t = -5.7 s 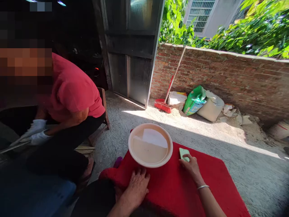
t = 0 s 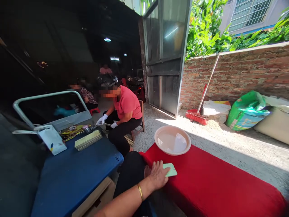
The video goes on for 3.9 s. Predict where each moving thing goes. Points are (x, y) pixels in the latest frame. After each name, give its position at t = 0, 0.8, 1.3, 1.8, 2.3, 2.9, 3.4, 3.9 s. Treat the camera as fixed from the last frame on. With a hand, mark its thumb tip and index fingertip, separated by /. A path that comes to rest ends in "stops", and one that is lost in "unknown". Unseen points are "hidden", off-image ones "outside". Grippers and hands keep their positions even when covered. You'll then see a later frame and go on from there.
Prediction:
light green scrub brush: (168, 170) (150, 157) (221, 213) (180, 176) (172, 167) outside (156, 168) (201, 206)
left hand: (167, 179)/(169, 169) (150, 163)/(150, 155) outside/(219, 205) (178, 185)/(178, 172) (171, 175)/(171, 165) outside (154, 174)/(156, 166) (198, 216)/(199, 199)

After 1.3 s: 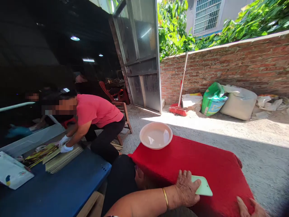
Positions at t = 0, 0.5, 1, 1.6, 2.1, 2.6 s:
light green scrub brush: (200, 186) (166, 166) (159, 160) (211, 208) (144, 165) (185, 185)
left hand: (199, 200)/(198, 180) (166, 174)/(164, 163) (159, 167)/(158, 158) outside/(207, 198) (143, 171)/(144, 163) (183, 195)/(184, 180)

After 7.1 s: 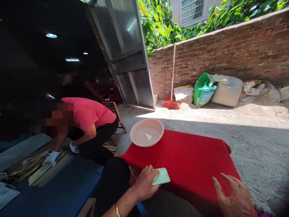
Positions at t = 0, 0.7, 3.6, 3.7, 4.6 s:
light green scrub brush: (160, 177) (172, 197) (205, 166) (222, 171) (180, 153)
left hand: (157, 184)/(159, 175) (167, 203)/(173, 188) unknown
right hand: (211, 180)/(214, 174) (174, 216)/(174, 204) (197, 174)/(202, 166) (215, 174)/(222, 169) (179, 161)/(182, 155)

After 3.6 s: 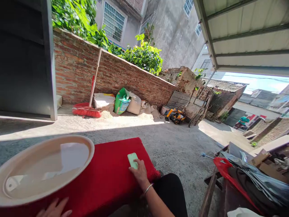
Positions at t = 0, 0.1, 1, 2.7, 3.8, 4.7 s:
light green scrub brush: (134, 161) (141, 158) (113, 164) (141, 146) (131, 139) hidden
right hand: (129, 171)/(131, 163) (139, 162)/(141, 157) (113, 172)/(114, 165) (135, 147)/(139, 146) (127, 142)/(130, 141) unknown

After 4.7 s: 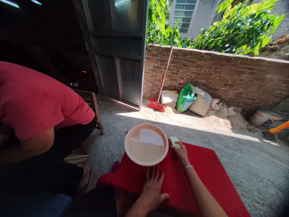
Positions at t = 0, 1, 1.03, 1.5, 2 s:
light green scrub brush: hidden (168, 166) (167, 168) (190, 175) hidden
left hand: (171, 196)/(164, 173) (165, 195)/(162, 175) (165, 195)/(162, 175) (161, 192)/(158, 171) (158, 193)/(157, 172)

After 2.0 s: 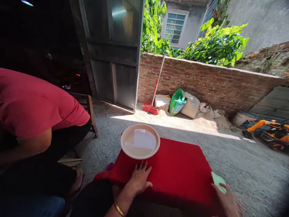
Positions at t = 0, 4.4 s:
left hand: (151, 184)/(151, 167) (140, 176)/(143, 168)

